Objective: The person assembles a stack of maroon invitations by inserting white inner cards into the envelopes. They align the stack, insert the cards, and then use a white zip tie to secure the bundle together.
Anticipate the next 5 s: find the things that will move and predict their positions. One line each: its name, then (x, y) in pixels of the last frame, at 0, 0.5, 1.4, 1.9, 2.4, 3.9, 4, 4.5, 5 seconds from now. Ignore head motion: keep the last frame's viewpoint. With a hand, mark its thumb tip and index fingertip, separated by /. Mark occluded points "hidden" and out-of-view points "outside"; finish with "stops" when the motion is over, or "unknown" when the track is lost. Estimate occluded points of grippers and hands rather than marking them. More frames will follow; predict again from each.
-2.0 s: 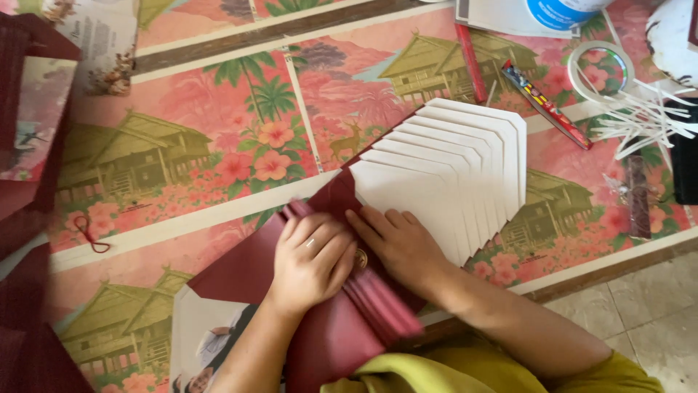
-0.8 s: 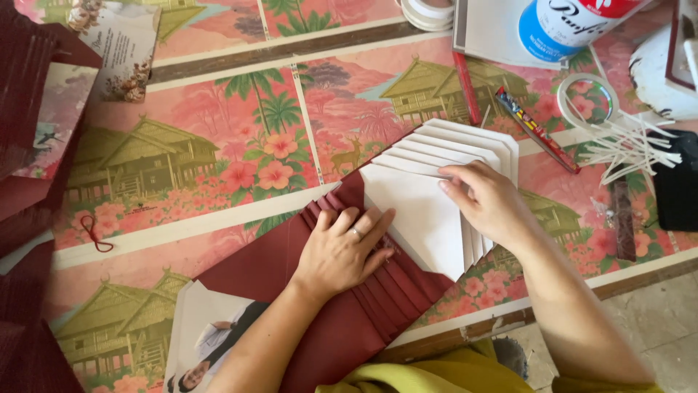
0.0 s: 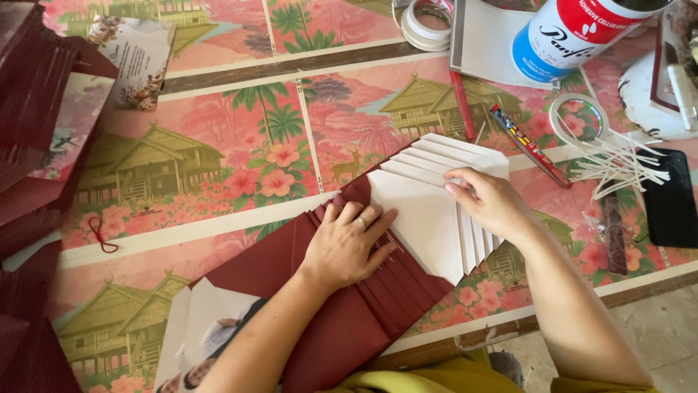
stack of folded maroon envelopes: (333, 282) (336, 274) (338, 269) (342, 264) (343, 263) (354, 251) (356, 247) (359, 252) (351, 274)
left hand: (394, 245)/(391, 215) (377, 251)/(364, 254) (410, 220)/(400, 214) (424, 219)/(409, 214) (428, 216)/(418, 204) (451, 209)/(446, 181) (454, 208)/(446, 184) (462, 200)/(466, 182) (285, 335)/(268, 295)
right hand: (451, 188)/(445, 177) (399, 228)/(377, 211) (409, 218)/(398, 212) (436, 203)/(428, 196) (478, 167)/(473, 160) (495, 158)/(495, 144) (518, 139)/(495, 137) (459, 176)/(446, 172) (461, 179)/(447, 160)

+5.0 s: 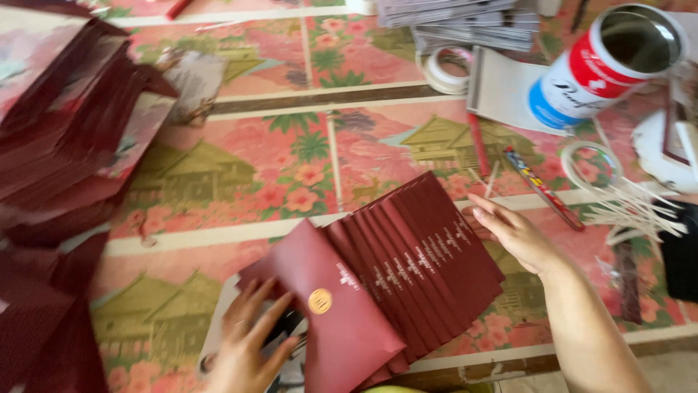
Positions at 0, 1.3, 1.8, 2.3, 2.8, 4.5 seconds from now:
stack of folded maroon envelopes: (365, 289) (408, 229) (414, 242) (397, 209) (368, 213) outside
left hand: (297, 338)/(287, 297) (329, 268)/(300, 223) (361, 276)/(306, 197) (370, 283)/(331, 220) (356, 256)/(310, 236) outside
right hand: (478, 213)/(466, 195) (495, 273)/(538, 186) (454, 244)/(468, 201) (426, 234)/(445, 221) (378, 243)/(372, 211) (440, 234)/(422, 224)

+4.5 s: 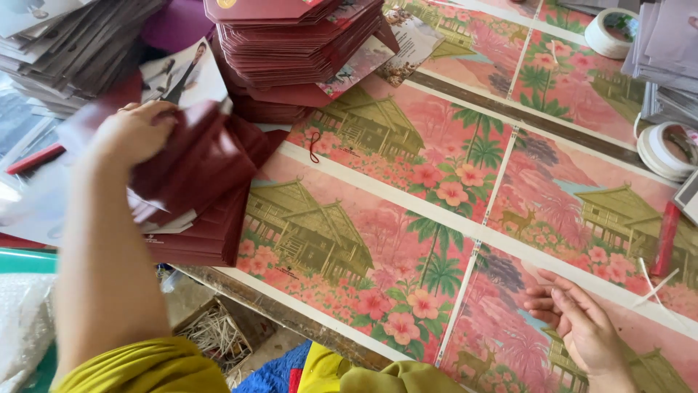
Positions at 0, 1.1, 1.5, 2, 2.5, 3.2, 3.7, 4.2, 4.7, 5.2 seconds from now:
stack of folded maroon envelopes: (169, 98) (167, 55) (167, 55) (167, 55) (167, 55) (167, 55) hidden hidden hidden hidden
stack of unfolded maroon envelopes with white flaps: (289, 13) (289, 13) outside outside outside outside (508, 245) (518, 256) (500, 357) (550, 345)
left hand: (170, 110)/(154, 113) outside outside/(196, 20) (253, 14)/(198, 17) outside/(223, 9) outside (425, 228)/(413, 208) (387, 266)/(382, 216) (380, 303)/(393, 279) (474, 351)/(481, 278)
right hand: (559, 295)/(541, 275) (556, 294)/(536, 276) (556, 295)/(536, 276) (557, 294)/(536, 276) (556, 294)/(538, 276) (531, 287)/(518, 272) (653, 273)/(584, 253) (644, 348)/(652, 304) outside/(637, 324) outside

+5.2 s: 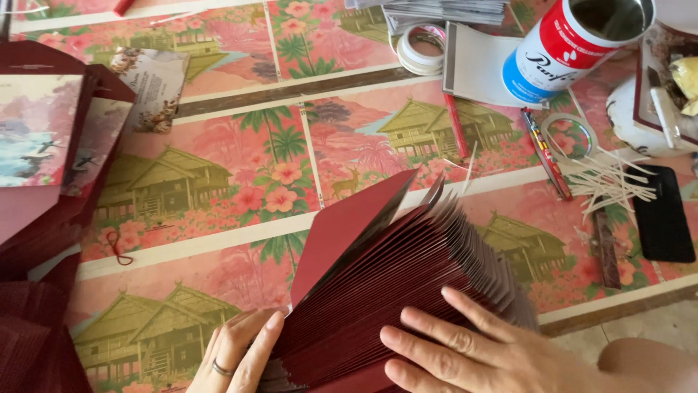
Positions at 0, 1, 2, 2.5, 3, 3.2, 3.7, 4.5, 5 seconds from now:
stack of unfolded maroon envelopes with white flaps: (393, 300) (366, 284) (376, 307) (370, 297) (345, 273) (347, 257) (351, 209) (339, 244) (337, 249)
left hand: (297, 391)/(277, 312) outside/(309, 327) (330, 344)/(291, 291) (289, 343)/(285, 291) (397, 313)/(370, 225) (380, 274)/(362, 232) (359, 260)/(333, 210) (286, 248)/(275, 233) (295, 241)/(276, 240)
right hand: (511, 367)/(422, 341) outside/(375, 361) (441, 376)/(383, 252) (442, 317)/(395, 244) (407, 283)/(388, 223) (400, 272)/(389, 211) (404, 224)/(404, 166) (395, 180)/(391, 143) (385, 165)/(382, 115)

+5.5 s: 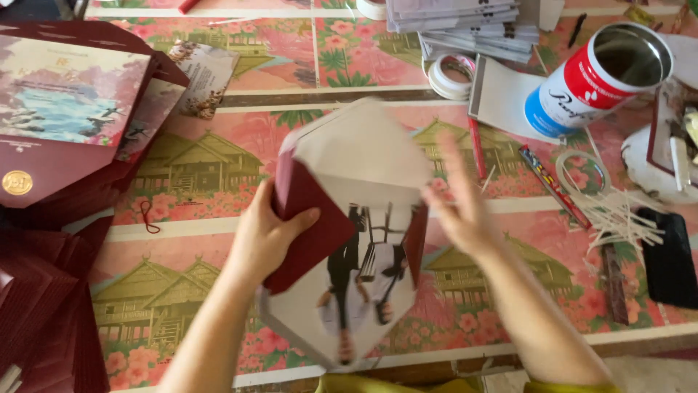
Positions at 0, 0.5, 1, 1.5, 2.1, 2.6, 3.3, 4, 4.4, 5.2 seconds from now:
stack of unfolded maroon envelopes with white flaps: (349, 229) (352, 242) (355, 245) (375, 272) (385, 245) (376, 231) (361, 244) (346, 215) (345, 212) (373, 226)
left hand: (320, 216)/(296, 194) (377, 261)/(373, 197) (286, 328)/(255, 210) (324, 349)/(272, 226) (328, 308)/(276, 197) (317, 258)/(277, 193) (361, 256)/(366, 188) (373, 232)/(350, 154) (377, 215)/(349, 173) (334, 210)/(319, 219)
right hand: (425, 191)/(442, 140) (426, 267)/(422, 220) (422, 245)/(441, 201) (455, 304)/(475, 190) (447, 283)/(459, 181) (445, 252)/(457, 191) (421, 246)/(442, 198) (415, 231)/(461, 134) (409, 200)/(439, 133) (411, 201)/(418, 183)

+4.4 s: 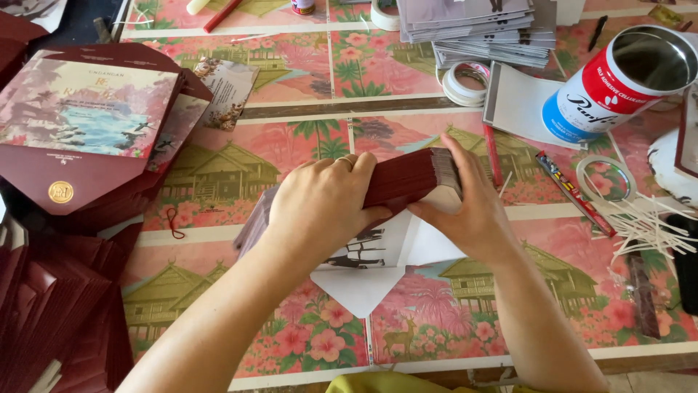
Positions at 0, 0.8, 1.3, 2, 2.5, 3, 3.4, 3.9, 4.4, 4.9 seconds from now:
stack of unfolded maroon envelopes with white flaps: (354, 213) (383, 227) (370, 210) (359, 157) (357, 154) (358, 153) (361, 165) (360, 176) (363, 179) (362, 170)
left hand: (386, 215)/(358, 174) (345, 211)/(331, 220) (312, 159)/(303, 176) (319, 144)/(301, 150) (276, 115)/(276, 100) (252, 106)/(268, 102) (292, 170)/(270, 151) (318, 214)/(301, 195) (325, 220)/(306, 198) (324, 205)/(303, 184)
right hand: (418, 200)/(446, 133) (421, 202)/(429, 183) (406, 193)/(428, 164) (403, 118)/(431, 90) (418, 82)/(418, 93) (429, 103)/(429, 117) (432, 139)/(437, 124) (421, 183)/(423, 166) (427, 185)/(431, 165) (416, 172)/(424, 153)

